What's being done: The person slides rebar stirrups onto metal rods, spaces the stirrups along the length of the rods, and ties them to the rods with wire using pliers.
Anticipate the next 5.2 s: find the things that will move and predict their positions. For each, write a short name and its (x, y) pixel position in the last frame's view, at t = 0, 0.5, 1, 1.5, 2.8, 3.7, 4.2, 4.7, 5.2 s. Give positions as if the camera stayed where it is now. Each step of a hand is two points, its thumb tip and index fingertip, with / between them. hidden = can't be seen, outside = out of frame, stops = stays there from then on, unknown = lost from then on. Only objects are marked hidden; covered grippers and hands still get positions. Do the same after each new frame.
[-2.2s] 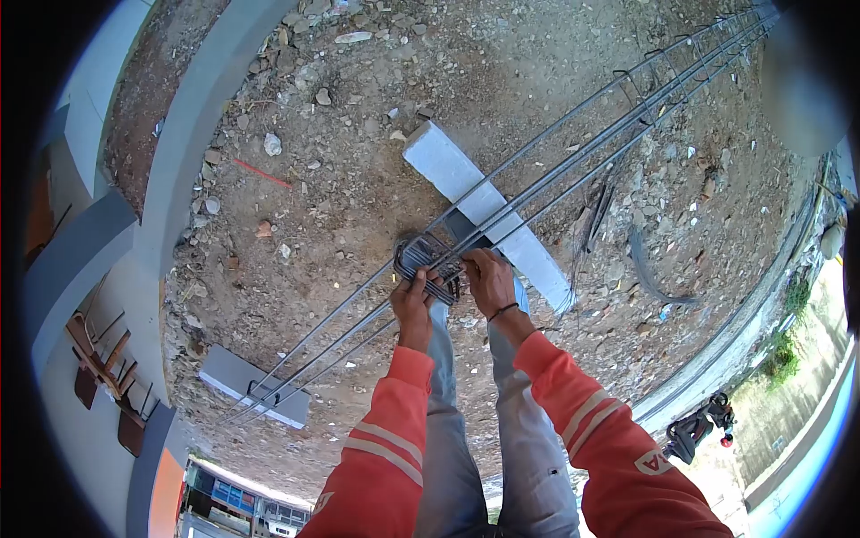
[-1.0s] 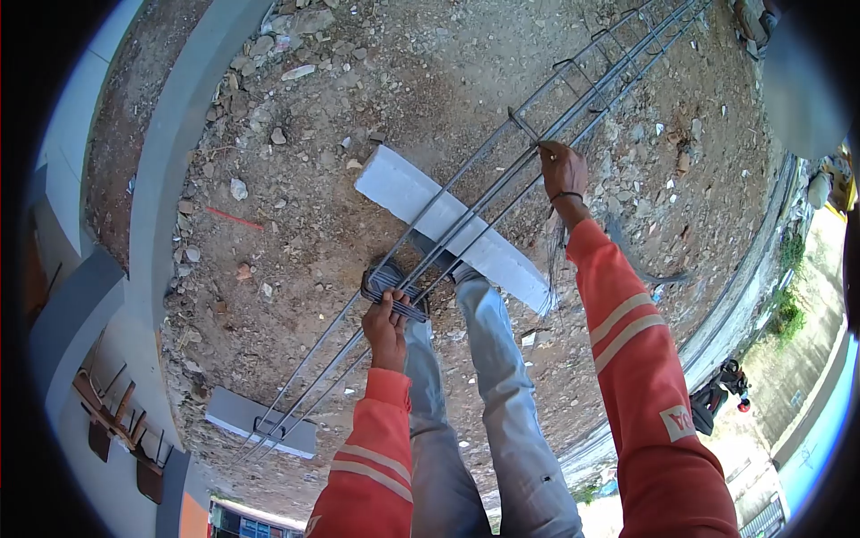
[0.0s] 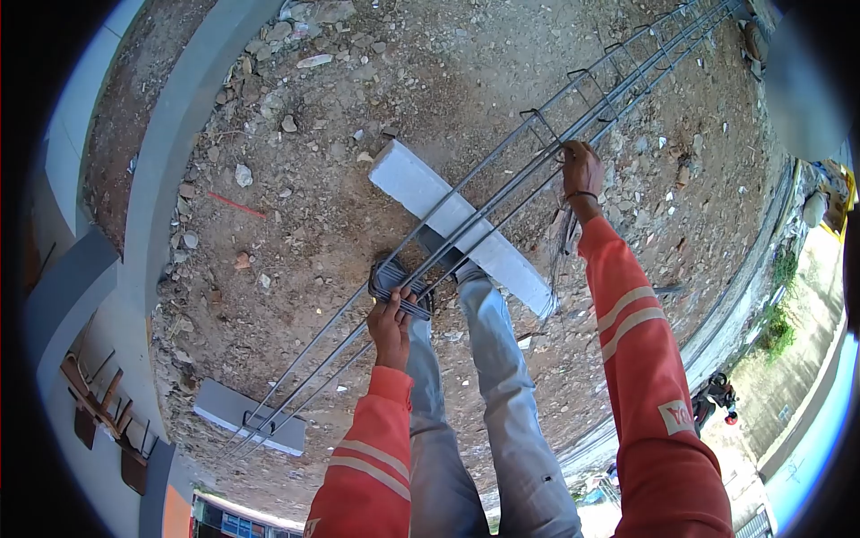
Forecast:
bunch of steel stirrups: (399, 288) (397, 289) (393, 289) (396, 290) (398, 289) (384, 285) (376, 297) (352, 320) (336, 346)
rectangular steel stirrup: hidden hidden (413, 294) (417, 291) (481, 196) stops
left hand: (394, 294)/(397, 289) (397, 295)/(398, 288) (395, 296)/(395, 289) (394, 296)/(395, 291) (396, 295)/(397, 289) (385, 293)/(388, 288) (379, 301)/(380, 296) (352, 318)/(355, 315) (330, 342)/(332, 343)
right hand: (568, 147)/(566, 145) (467, 239)/(467, 232) (421, 282)/(424, 273) (430, 275)/(429, 271) (497, 207)/(499, 204) (427, 275)/(427, 270) (431, 269)/(433, 265) (424, 305)/(424, 302) (384, 316)/(386, 312)

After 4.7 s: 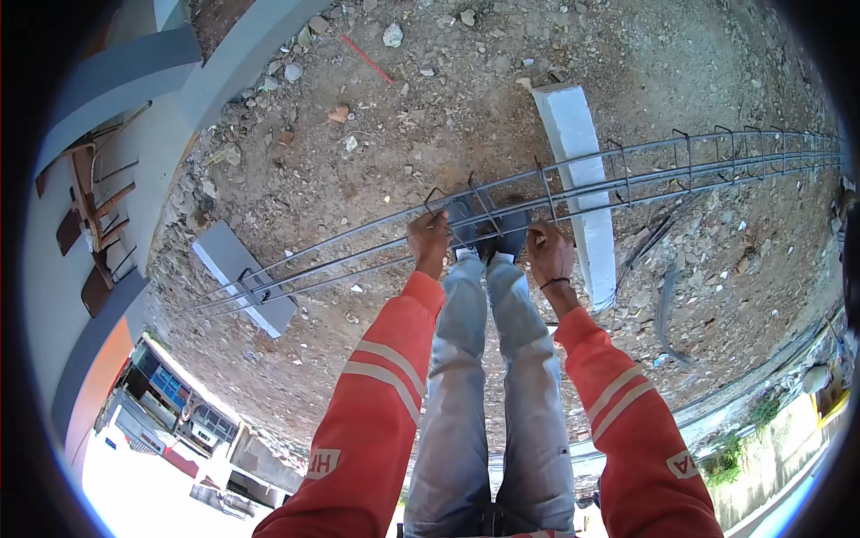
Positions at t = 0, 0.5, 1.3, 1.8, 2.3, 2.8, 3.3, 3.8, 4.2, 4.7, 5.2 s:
bunch of steel stirrups: (441, 215) (403, 235) (400, 231) (404, 228) (396, 231) stops
second bunch of steel stirrups: (253, 285) (253, 285) (253, 285) (253, 285) (253, 285) (251, 285) (260, 283) (266, 280) (288, 271) stops
rectangular steel stirrup: (485, 210) (478, 207) (467, 209) (463, 214) (455, 215) stops
rectangular steel stirrup: hidden hidden hidden hidden hidden hidden (258, 285) (296, 265) (322, 255) stops
left hand: (445, 212)/(446, 212) (400, 228)/(400, 230) (405, 224)/(401, 226) (409, 228)/(401, 227) (313, 304)/(312, 299) (243, 293)/(238, 290) (247, 289)/(248, 287) (259, 284)/(261, 283) (280, 275)/(282, 275) stops
right hand: (532, 232)/(532, 230) (478, 226)/(482, 223) (469, 232)/(473, 229) (467, 243)/(473, 236) (420, 300)/(420, 295) (277, 310)/(282, 308) (258, 294)/(263, 294) (300, 282)/(304, 281) (324, 275)/(326, 274) (324, 275)/(328, 274) (332, 274)/(335, 273)

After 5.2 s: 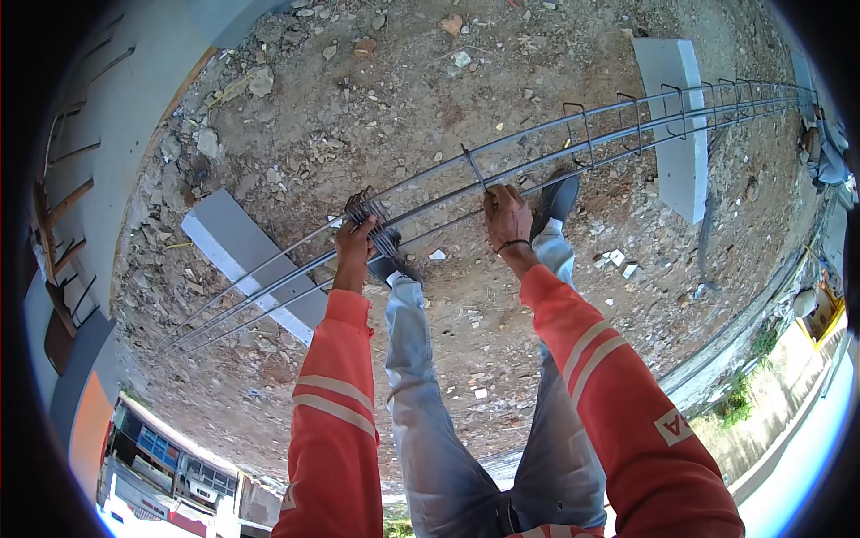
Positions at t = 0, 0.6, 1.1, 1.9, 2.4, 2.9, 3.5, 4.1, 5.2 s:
second bunch of steel stirrups: (372, 223) (370, 225) (375, 225) (326, 248) (329, 243) (333, 245) (315, 258) (304, 262) (305, 261)
rectangular steel stirrup: (474, 171) (502, 161) (514, 157) (505, 163) stops
rectangular steel stirrup: hidden hidden hidden (377, 216) (425, 194) stops
rectangular steel stirrup: hidden hidden hidden hidden hidden hidden (335, 244) (349, 237) (352, 237)
left hand: (373, 217)/(372, 219) (374, 220)/(371, 223) (377, 219)/(372, 223) (328, 248)/(327, 248) (332, 250)/(325, 248) (332, 247)/(328, 243) (307, 254)/(304, 256) (292, 265)/(291, 268) (293, 264)/(292, 265)
right hand: (491, 194)/(493, 193) (514, 184)/(516, 183) (523, 181)/(527, 179) (386, 238)/(393, 235) (431, 219)/(437, 217) (438, 217)/(444, 211) (343, 266)/(354, 258) (352, 256)/(358, 253) (304, 279)/(315, 271)

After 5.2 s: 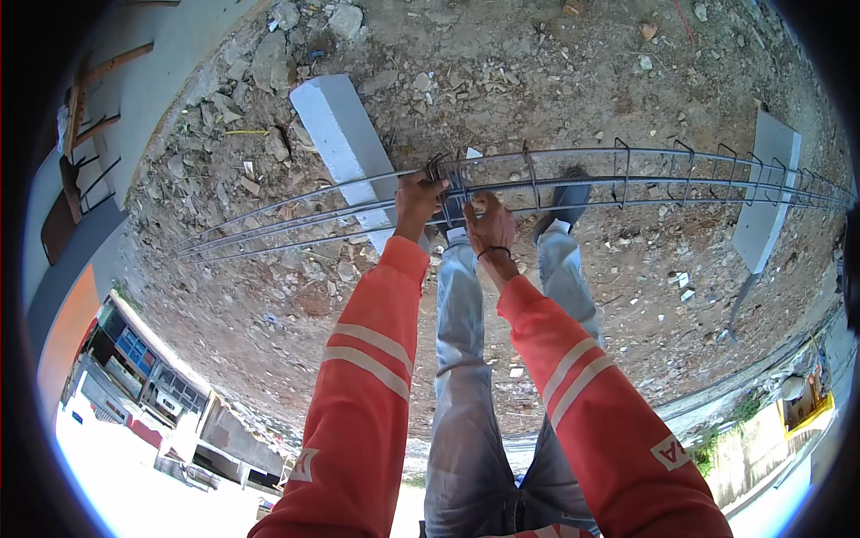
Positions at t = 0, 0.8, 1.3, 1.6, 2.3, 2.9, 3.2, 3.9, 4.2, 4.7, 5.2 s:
second bunch of steel stirrups: (439, 186) (398, 195) (395, 200) (393, 200) (396, 201) (400, 201) (395, 201) (397, 200) (392, 199) (387, 202) (385, 202)
rectangular steel stirrup: (462, 183) (452, 184) (447, 193) stops
bundle of long steel rods: (769, 186) (769, 186) (769, 186) (769, 186) (769, 186) (769, 186) (769, 186) (769, 186) (769, 186) (769, 186) (675, 183)
left hand: (447, 183)/(440, 185) (396, 190)/(388, 188) (393, 191)/(384, 189) (395, 191)/(386, 192) (395, 206)/(395, 205) (401, 199)/(399, 199) (395, 203)/(394, 202) stops
right hand: (466, 204)/(477, 199) (458, 204)/(464, 202) (411, 220)/(416, 214) (404, 230)/(412, 228) (461, 235)/(464, 241) (429, 206)/(430, 195) (431, 199)/(433, 191) (433, 203)/(436, 208) (467, 217)/(459, 201) (454, 198)/(446, 173) (463, 166)/(442, 150)

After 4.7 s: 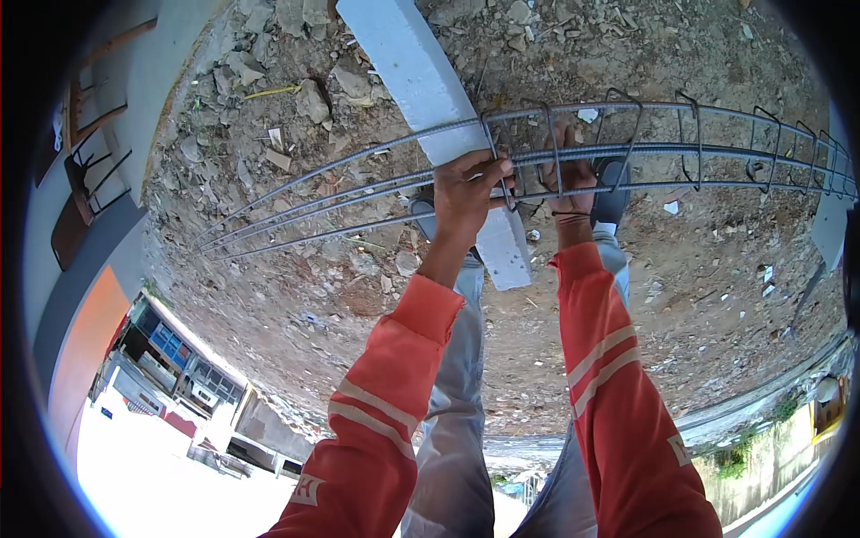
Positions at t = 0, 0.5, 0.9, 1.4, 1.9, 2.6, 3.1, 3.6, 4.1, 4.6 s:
second bunch of steel stirrups: (501, 159) (499, 158) (476, 170) (454, 186) (420, 183) (417, 194) (425, 181) (427, 181) (427, 181) (519, 160)
rectangular steel stirrup: (551, 148) (551, 148) (555, 151) (558, 165) (556, 161) (551, 160) (548, 160) (548, 159) (548, 159) (604, 153)
left hand: (509, 162)/(506, 159) (510, 163)/(506, 160) (481, 175)/(480, 172) (454, 202)/(452, 193) (421, 197)/(419, 193) (426, 200)/(425, 197) (429, 186)/(426, 181) (370, 156)/(358, 156) (421, 144)/(420, 110) (539, 132)/(532, 119)
right hand: (586, 161)/(569, 127) (606, 115)/(578, 88) (606, 122)/(582, 92) (618, 138)/(596, 102) (615, 131)/(596, 97) unknown

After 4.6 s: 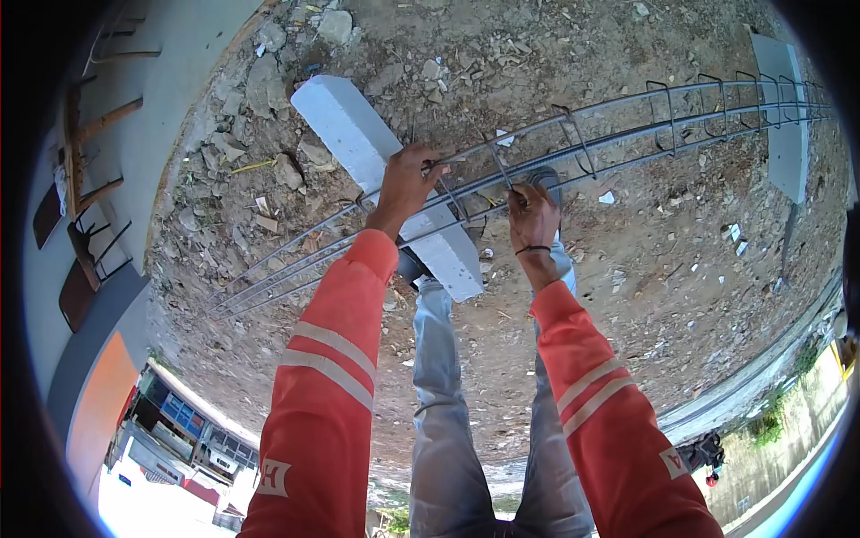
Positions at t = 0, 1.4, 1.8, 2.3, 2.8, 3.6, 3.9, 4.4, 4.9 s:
second bunch of steel stirrups: (446, 192) (403, 189) stops
rectangular steel stirrup: (501, 169) (605, 145) hidden hidden hidden hidden hidden hidden hidden
left hand: (444, 169)/(438, 160) (518, 221)/(514, 194) (591, 441)/(594, 419) (534, 486)/(533, 473) (778, 359)/(774, 349) (836, 290)/(832, 285) (844, 278)/(840, 277) unknown
right hand: (511, 193)/(515, 187) (627, 271)/(623, 266) (658, 418)/(652, 414) (677, 434)/(675, 423) (747, 408)/(743, 404) (849, 290)/(846, 287) unknown

